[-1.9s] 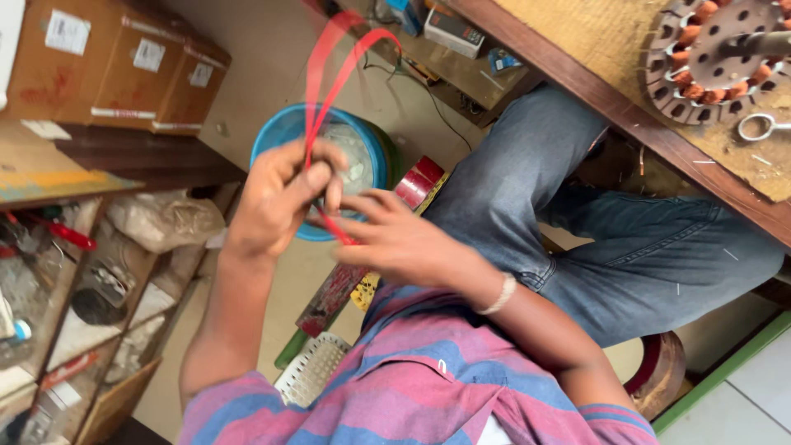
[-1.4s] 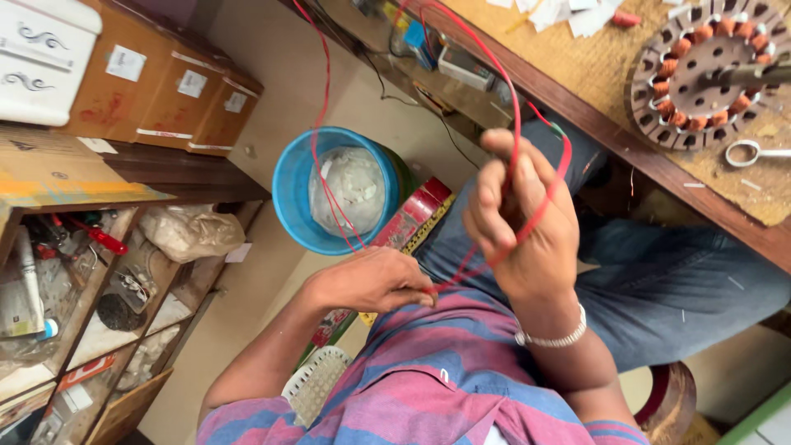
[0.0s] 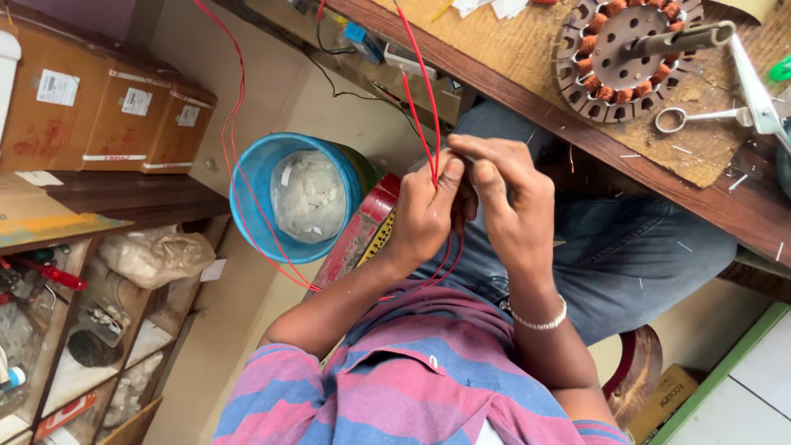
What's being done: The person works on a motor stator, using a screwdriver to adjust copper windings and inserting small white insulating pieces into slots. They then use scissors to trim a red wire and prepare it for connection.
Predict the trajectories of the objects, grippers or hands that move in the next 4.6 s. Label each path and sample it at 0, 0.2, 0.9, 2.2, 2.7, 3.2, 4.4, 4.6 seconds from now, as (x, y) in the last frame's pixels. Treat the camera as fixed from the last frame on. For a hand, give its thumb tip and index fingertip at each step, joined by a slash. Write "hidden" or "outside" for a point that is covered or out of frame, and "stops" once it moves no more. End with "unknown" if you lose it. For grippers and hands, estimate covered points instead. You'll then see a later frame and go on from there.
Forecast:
red test lead wire: (424, 142) (428, 109) (441, 92) (658, 220) (715, 254) (714, 260) (448, 184) (474, 181)
red test lead wire: (436, 130) (441, 99) (429, 80) (691, 223) (727, 258) (731, 271) (739, 303) (693, 279)
left hand: (457, 159)/(470, 187) (471, 164)/(474, 188) (405, 128)/(434, 92) unknown
right hand: (475, 156)/(461, 138) (445, 124)/(435, 118) (441, 121)/(440, 117) (661, 252)/(645, 249) (698, 275)/(689, 275) (688, 267)/(693, 271) (723, 300)/(723, 302) (683, 277)/(688, 281)

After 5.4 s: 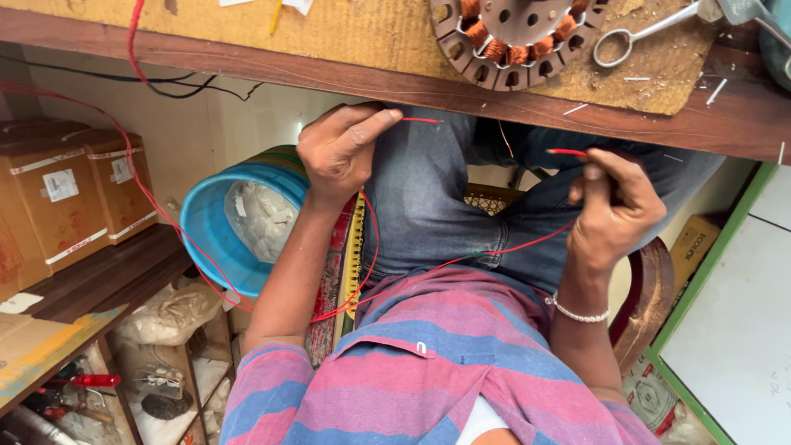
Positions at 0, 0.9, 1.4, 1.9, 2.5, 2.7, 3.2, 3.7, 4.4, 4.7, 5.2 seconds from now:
red test lead wire: (581, 153) (518, 125) (524, 128) (573, 163) (648, 95) (625, 93) (629, 83) (558, 134) (559, 136) (571, 132) (624, 90)
left hand: (377, 123)/(394, 112) (367, 126)/(387, 113) (360, 125)/(379, 110) (357, 119)/(378, 106) (361, 119)/(383, 105) (367, 116)/(390, 102) (366, 116)/(385, 104) (362, 115)/(382, 104) (365, 119)/(385, 105) stops
right hand: (591, 161)/(594, 154) (552, 135)/(553, 126) (556, 138)/(554, 129) (587, 168)/(593, 167) (646, 100)/(669, 93) (637, 104)/(655, 94) (638, 97)/(649, 85) (581, 134)/(591, 127) (572, 134)/(584, 128) (596, 126)/(608, 122) (641, 97)/(653, 93)

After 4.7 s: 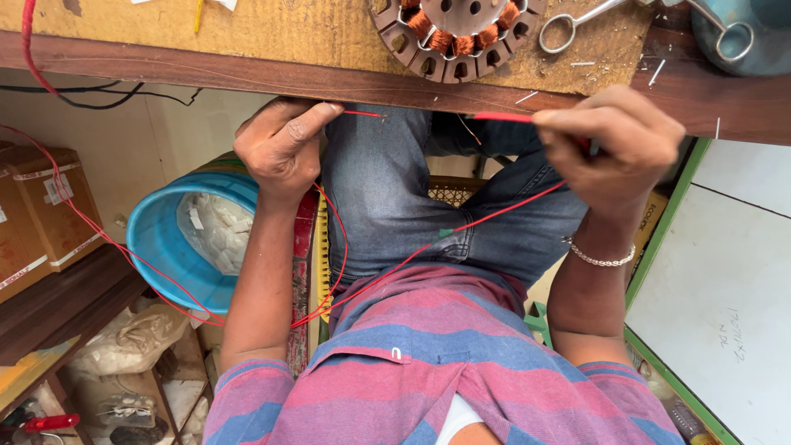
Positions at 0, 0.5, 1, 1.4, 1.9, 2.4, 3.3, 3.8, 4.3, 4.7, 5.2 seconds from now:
red test lead wire: (522, 119) (570, 74) (546, 109) (516, 130) (518, 127) (559, 87) (515, 131) (511, 131) (506, 131) (509, 130) (531, 126)
right hand: (545, 111)/(556, 107) (586, 80)/(597, 76) (563, 103)/(572, 101) (532, 123)/(539, 122) (542, 118)/(550, 115) (572, 88)/(580, 89) (530, 126)/(540, 122) (528, 129)/(535, 126) (524, 133)/(531, 129) (528, 130)/(536, 124) (545, 123)/(559, 118)

